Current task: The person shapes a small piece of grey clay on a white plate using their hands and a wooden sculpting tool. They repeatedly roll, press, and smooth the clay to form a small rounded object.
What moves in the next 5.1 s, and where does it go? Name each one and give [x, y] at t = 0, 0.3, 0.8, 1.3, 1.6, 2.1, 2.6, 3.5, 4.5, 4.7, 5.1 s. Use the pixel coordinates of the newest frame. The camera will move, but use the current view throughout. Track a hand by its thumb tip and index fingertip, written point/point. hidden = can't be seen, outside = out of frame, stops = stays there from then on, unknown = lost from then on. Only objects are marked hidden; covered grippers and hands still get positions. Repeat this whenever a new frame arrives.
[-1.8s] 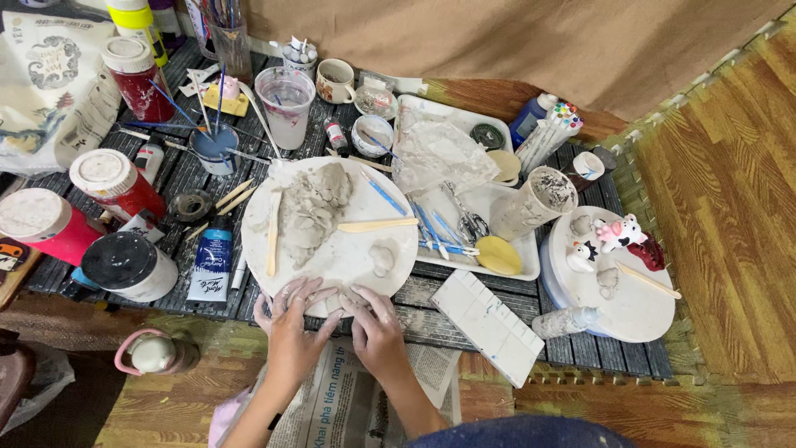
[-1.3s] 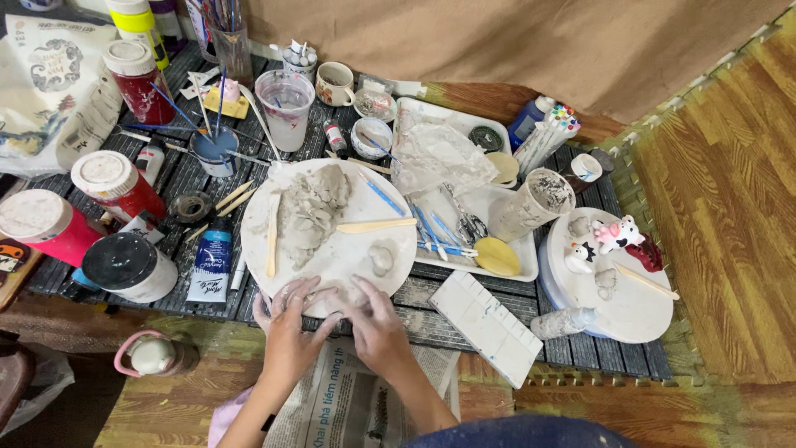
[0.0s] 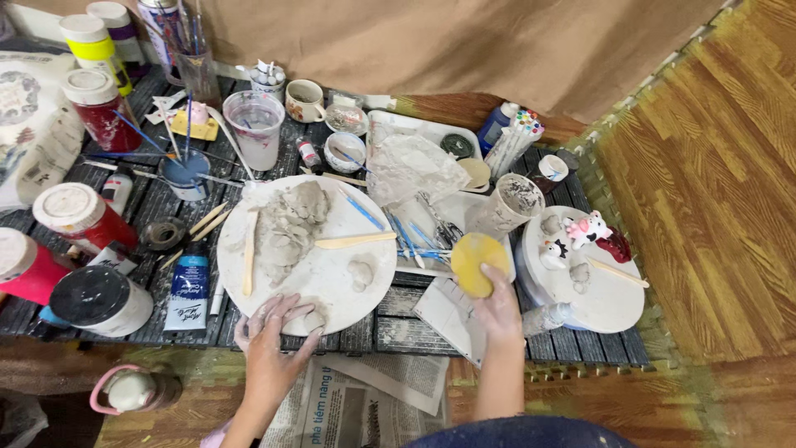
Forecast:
small grey clay piece: [305, 320] [307, 313] hidden hidden hidden [321, 329] [300, 319] [303, 321] [320, 318] [317, 315] [310, 309]
round yellow sponge: [478, 263] [411, 295] [342, 305] [283, 118] [264, 131] [264, 123] [322, 299] [329, 305] [266, 108] [256, 104] [275, 99]
left hand: [319, 335]/[297, 301] [332, 339]/[312, 306] [326, 330]/[320, 309] [346, 357]/[334, 318] [329, 338]/[335, 316] [329, 339]/[315, 305] [317, 328]/[276, 280] [318, 331]/[281, 286] [325, 326]/[312, 300] [332, 335]/[325, 305] [315, 316]/[291, 285]
right hand: [485, 267]/[480, 252] [407, 309]/[411, 291] [350, 307]/[343, 288] [299, 131]/[293, 113] [282, 136]/[273, 125] [280, 139]/[276, 125] [319, 309]/[322, 294] [324, 319]/[319, 308] [282, 121]/[270, 107] [273, 116]/[260, 99] [277, 108]/[277, 94]

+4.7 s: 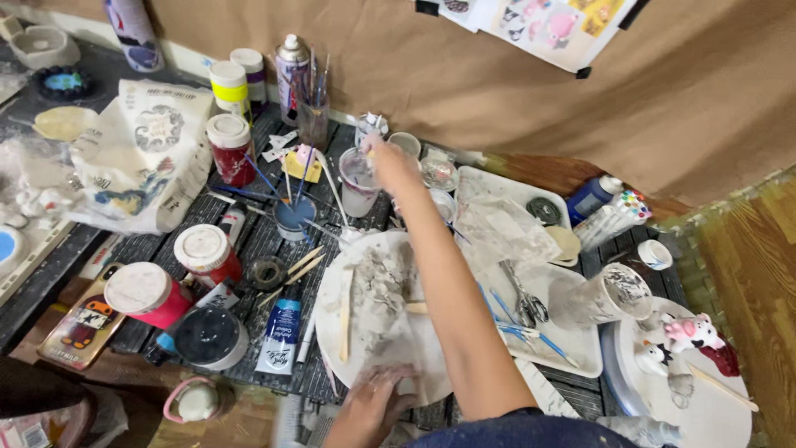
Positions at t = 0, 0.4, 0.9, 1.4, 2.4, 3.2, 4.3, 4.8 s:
small grey clay piece: [398, 379] [393, 372] [407, 386] [424, 401] [420, 408] [409, 395] [400, 387] [408, 387]
small rounded grey clay lump: [462, 361] [462, 361] [462, 361] [462, 361] [462, 361] [462, 361] [407, 382] [417, 381]
round yellow sponge: [371, 158] [391, 159] [511, 317] [449, 407] [449, 416] [546, 353] stops
left hand: [410, 403]/[408, 371] [398, 383]/[378, 344] [412, 397]/[398, 358] [426, 418]/[406, 357] [424, 422]/[399, 368] [417, 403]/[406, 364] [406, 412]/[385, 349] [405, 408]/[393, 349]
right hand: [377, 166]/[369, 149] [386, 161]/[389, 149] [515, 324]/[520, 302] [453, 416]/[462, 419] [455, 429]/[468, 430] [506, 360]/[520, 348] [410, 395]/[417, 378] [421, 398]/[429, 386]

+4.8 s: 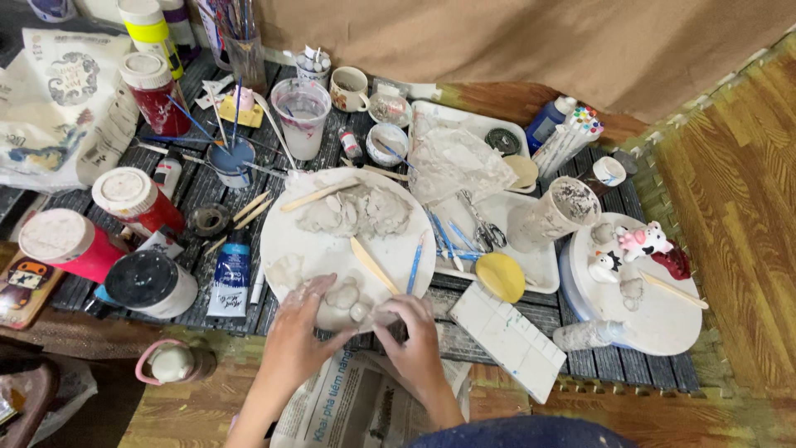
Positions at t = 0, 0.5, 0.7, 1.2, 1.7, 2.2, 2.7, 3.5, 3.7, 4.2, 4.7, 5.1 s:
small grey clay piece: [354, 312] [381, 300] [383, 301] [385, 297] [365, 297] [366, 297] [362, 299] [381, 298] stops
small rounded grey clay lump: [343, 295] [366, 252] [374, 238] [381, 230] [359, 213] [361, 215] [354, 223] [367, 231] [366, 231] [366, 228] [371, 227] [375, 224]
left hand: [352, 332]/[333, 276] [365, 315]/[347, 283] [368, 310]/[348, 281] [378, 318]/[349, 278] [372, 296]/[337, 264] [376, 307]/[330, 263] [377, 303]/[330, 265] [368, 315]/[347, 277] [367, 314]/[345, 277] [365, 312]/[343, 274] [365, 314]/[344, 275] [366, 310]/[353, 280]
right hand: [371, 323]/[379, 311] [383, 313]/[396, 305] [382, 313]/[394, 314] [408, 316]/[409, 304] [405, 316]/[404, 306] [404, 314]/[403, 303] [399, 317]/[400, 307] [383, 315]/[389, 301] [381, 317]/[399, 287] [377, 313]/[387, 282] [397, 314]/[403, 289] [378, 328]/[391, 299]

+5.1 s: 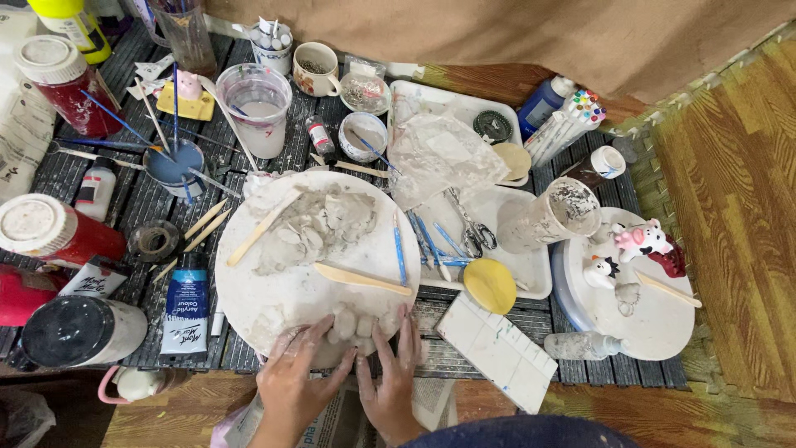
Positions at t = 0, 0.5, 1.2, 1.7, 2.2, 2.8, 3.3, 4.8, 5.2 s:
small grey clay piece: [364, 326] [364, 325] [327, 335] [325, 337] [325, 337] [318, 336] [320, 338] [342, 329] [350, 327]
small rounded grey clay lump: [345, 324] [344, 323] [311, 322] [309, 322] [310, 323] [305, 322] [304, 323] hidden hidden
left hand: [346, 346]/[329, 316] [346, 346]/[321, 311] [333, 338]/[297, 310] [333, 337]/[295, 309] [348, 344]/[294, 298] [321, 349]/[293, 305] [331, 342]/[281, 300] [331, 372]/[329, 318] [336, 371]/[327, 321]
right hand: [361, 356]/[376, 323] [365, 345]/[376, 311] [363, 345]/[364, 329] [353, 315]/[359, 297] [356, 305]/[362, 291] [355, 304]/[360, 291] [356, 306]/[361, 294] [331, 343]/[345, 316] [341, 343]/[350, 315]

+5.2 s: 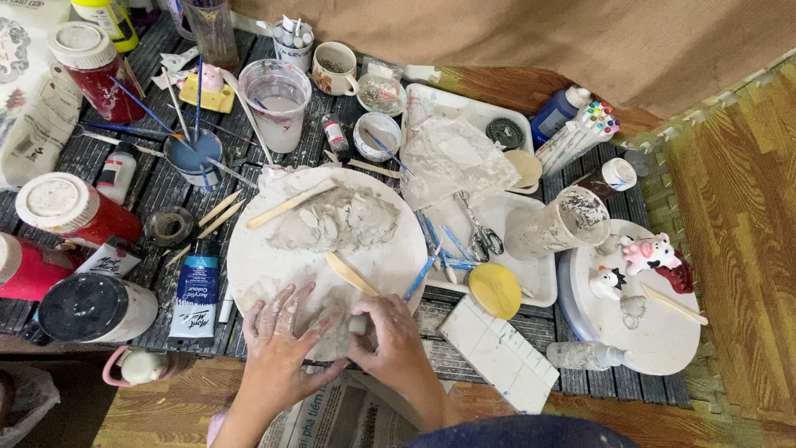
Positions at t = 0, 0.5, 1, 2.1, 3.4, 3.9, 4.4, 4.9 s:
small grey clay piece: [357, 324] [358, 299] stops
blue sculpting tool: [420, 277] [417, 278] [452, 302] [385, 306] [390, 297] [388, 300] [388, 301] [410, 230]
right hand: [348, 338]/[358, 311] [444, 289]/[428, 265] [425, 308]/[426, 303] [362, 322]/[364, 312] [362, 315]/[366, 309] [361, 316]/[365, 309] [362, 315]/[365, 308] [424, 233]/[439, 213]

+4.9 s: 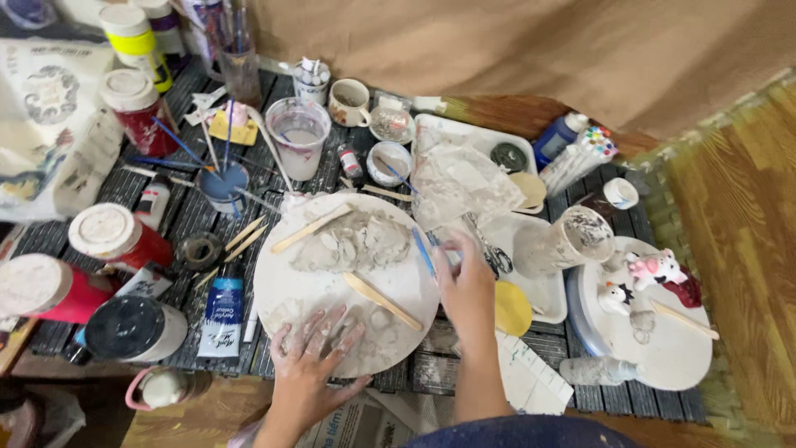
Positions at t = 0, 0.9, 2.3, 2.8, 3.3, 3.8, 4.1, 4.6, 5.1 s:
small grey clay piece: [376, 320] [376, 320] [376, 320] [376, 320] [378, 318] [383, 345] [384, 361] [321, 349] [308, 343]
thin blue paintbrush: [398, 175] [445, 177] [416, 325] [445, 322] [406, 302] [437, 315] [438, 317] [427, 310] [361, 244]
left hand: [366, 378]/[362, 331] [366, 379]/[358, 331] [365, 377]/[358, 329] [364, 378]/[358, 330] [366, 377]/[358, 329] [374, 374]/[368, 332] [386, 378]/[383, 351] [333, 360]/[324, 336] [317, 354]/[305, 329]
right hand: [438, 256]/[452, 237] [455, 178]/[447, 177] [442, 315]/[428, 317] [476, 321]/[458, 319] [373, 333]/[394, 331] [388, 358]/[421, 349] [400, 371]/[424, 356] [457, 325]/[449, 322] [388, 280]/[390, 265]

